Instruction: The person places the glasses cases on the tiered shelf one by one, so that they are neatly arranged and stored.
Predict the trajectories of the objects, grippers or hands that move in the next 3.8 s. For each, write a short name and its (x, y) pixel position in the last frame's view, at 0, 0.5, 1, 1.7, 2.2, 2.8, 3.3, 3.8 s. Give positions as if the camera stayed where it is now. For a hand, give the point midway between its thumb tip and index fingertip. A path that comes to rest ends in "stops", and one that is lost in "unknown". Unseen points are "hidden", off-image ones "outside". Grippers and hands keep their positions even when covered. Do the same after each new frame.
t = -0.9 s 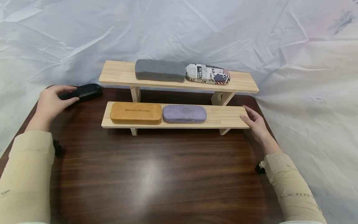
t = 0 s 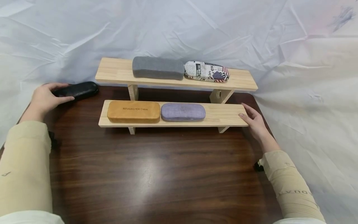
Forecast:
black glasses case: (76, 91) (76, 90) (73, 96) (60, 99) (66, 103) (105, 106) (144, 105) hidden
left hand: (68, 89) (67, 91) (63, 97) (49, 101) (56, 104) (96, 109) (136, 106) unknown

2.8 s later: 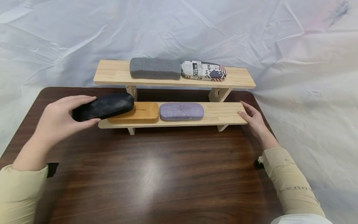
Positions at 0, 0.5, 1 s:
black glasses case: (103, 107) (140, 105) hidden
left hand: (95, 110) (134, 106) unknown

